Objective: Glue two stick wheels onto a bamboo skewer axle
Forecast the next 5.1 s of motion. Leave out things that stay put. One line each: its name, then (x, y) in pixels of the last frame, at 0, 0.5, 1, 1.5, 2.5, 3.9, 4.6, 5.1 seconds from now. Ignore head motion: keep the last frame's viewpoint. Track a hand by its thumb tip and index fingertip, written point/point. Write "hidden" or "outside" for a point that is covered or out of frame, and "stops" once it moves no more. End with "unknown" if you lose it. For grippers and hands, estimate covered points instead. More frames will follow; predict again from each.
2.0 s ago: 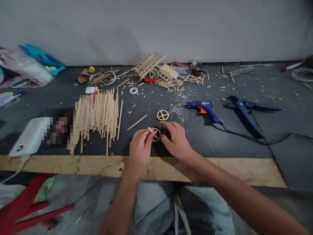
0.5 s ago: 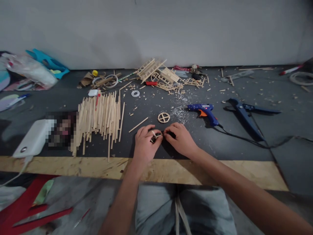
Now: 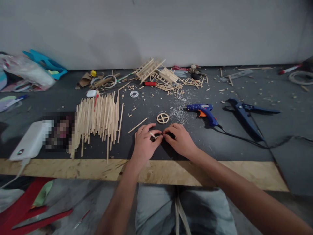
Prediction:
stick wheel with bamboo skewer axle: (156, 137) (155, 137) (156, 137) (156, 137) (157, 137) (156, 138) (156, 138) (151, 130)
left hand: (161, 136)/(161, 134) (161, 135)/(161, 136) (160, 136)/(161, 136) (160, 135)/(161, 137) (154, 139)/(155, 137) (153, 138)/(155, 138) (161, 144)/(155, 129) (155, 133)/(150, 122)
right hand: (165, 135)/(163, 135) (165, 134)/(163, 135) (169, 131)/(166, 133) (178, 122)/(177, 123) stops

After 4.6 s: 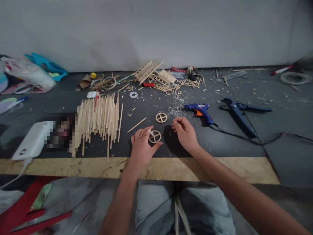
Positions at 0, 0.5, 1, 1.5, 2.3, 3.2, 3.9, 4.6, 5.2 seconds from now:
stick wheel with bamboo skewer axle: (155, 136) (149, 129) stops
cross-spoked stick wheel: (161, 117) (161, 117) (161, 117) (161, 117) (161, 117) (201, 130) (195, 144) (178, 155) (185, 155)
left hand: (159, 142)/(153, 128) (154, 131)/(149, 121) (148, 127)/(149, 125) (150, 128)/(150, 125) (139, 128)/(124, 117) (186, 136)/(185, 115) (183, 152)/(181, 130) (176, 172)/(173, 143) (188, 171)/(179, 138)
right hand: (175, 122)/(173, 122) (175, 122)/(173, 122) (175, 123)/(173, 122) (174, 124)/(173, 122) (161, 122)/(163, 112) (212, 137)/(199, 124) (198, 156)/(200, 135) (187, 166)/(182, 146) (188, 157)/(188, 150)

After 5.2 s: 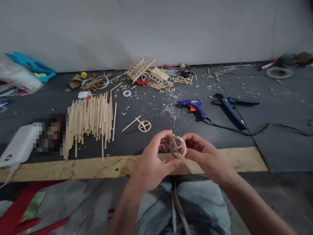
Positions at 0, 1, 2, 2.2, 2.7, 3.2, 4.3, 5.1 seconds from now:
cross-spoked stick wheel: (178, 148) (179, 144) (163, 136) (160, 138) (157, 140) (163, 136) (163, 131) (164, 131)
blue hot glue gun: (193, 105) (193, 105) (193, 105) (193, 105) (192, 104) hidden (206, 133) (205, 150)
left hand: (181, 163)/(171, 132) (174, 153)/(180, 139) (154, 134)/(167, 136) (157, 137)/(165, 138) (158, 140)/(161, 141) (164, 137)/(165, 138) (162, 139)/(162, 134) (164, 141)/(162, 136)
right hand: (181, 150)/(181, 144) (176, 148)/(176, 151) (205, 107)/(208, 105) (195, 111)/(200, 105) (193, 112)/(195, 111) unknown

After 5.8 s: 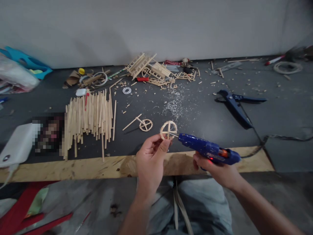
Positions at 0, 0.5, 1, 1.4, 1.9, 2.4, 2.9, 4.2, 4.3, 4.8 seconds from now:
cross-spoked stick wheel: (169, 131) (164, 133) (163, 135) (162, 137) (160, 142) (160, 144) (157, 139) stops
blue hot glue gun: (210, 151) (208, 116) (194, 110) (194, 110) (194, 107) (175, 107) (175, 104) (166, 109) (165, 110) (163, 111)
left hand: (168, 141)/(165, 136) (163, 138)/(162, 134) (160, 142)/(159, 138) (160, 143)/(157, 140) (157, 147)/(154, 143) (156, 147)/(148, 134) (153, 142)/(139, 127) (154, 140)/(140, 124) stops
right hand: (193, 156)/(198, 164) (198, 124)/(201, 131) (210, 106)/(210, 109) (197, 117)/(202, 113) (190, 118)/(190, 118) (166, 121)/(171, 123) (167, 117)/(172, 119) (161, 120)/(171, 125) (161, 121)/(173, 127) (161, 123)/(172, 128)

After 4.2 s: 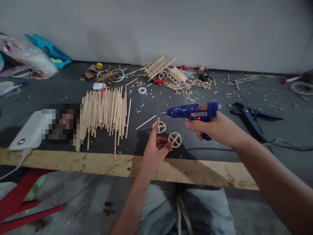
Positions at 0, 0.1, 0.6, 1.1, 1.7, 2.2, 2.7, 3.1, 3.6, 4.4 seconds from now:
stick wheel with bamboo skewer axle: (160, 127) (160, 127) (159, 127) (159, 127) (159, 127) (159, 127) (159, 128) (159, 128) (157, 132) (161, 145)
cross-spoked stick wheel: (175, 140) (175, 140) (174, 140) (175, 140) (175, 140) (175, 140) (170, 147) (138, 132) (134, 121) (150, 125)
blue hot glue gun: (196, 114) (195, 114) (192, 116) (192, 116) (192, 116) (200, 108) (199, 109) stops
left hand: (172, 143)/(157, 124) (172, 143)/(157, 124) (172, 143)/(157, 124) (172, 143)/(157, 124) (172, 143)/(156, 124) (172, 143)/(157, 125) (166, 150)/(163, 140) (135, 139)/(130, 131) (132, 129)/(126, 121) (142, 141)/(137, 128)

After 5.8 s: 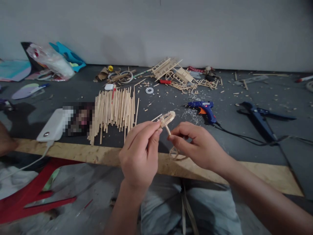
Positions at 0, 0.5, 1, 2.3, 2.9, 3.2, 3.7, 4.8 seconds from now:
stick wheel with bamboo skewer axle: (178, 152) (180, 156) (179, 156) (185, 153) (184, 154) (184, 154) (184, 155) (181, 140)
cross-spoked stick wheel: (166, 119) (166, 123) (167, 124) (171, 115) (169, 114) (170, 115) (172, 117) (201, 114)
left hand: (158, 134)/(162, 124) (156, 135)/(159, 126) (156, 134)/(161, 126) (167, 123)/(167, 116) (166, 121)/(162, 112) (165, 122)/(163, 112) (165, 124)/(168, 114) (165, 131)/(171, 126)
right hand: (171, 139)/(172, 145) (171, 141)/(172, 147) (171, 142)/(172, 148) (177, 134)/(175, 140) (177, 135)/(176, 141) (178, 135)/(175, 140) (178, 135)/(176, 140) (193, 129)/(186, 135)

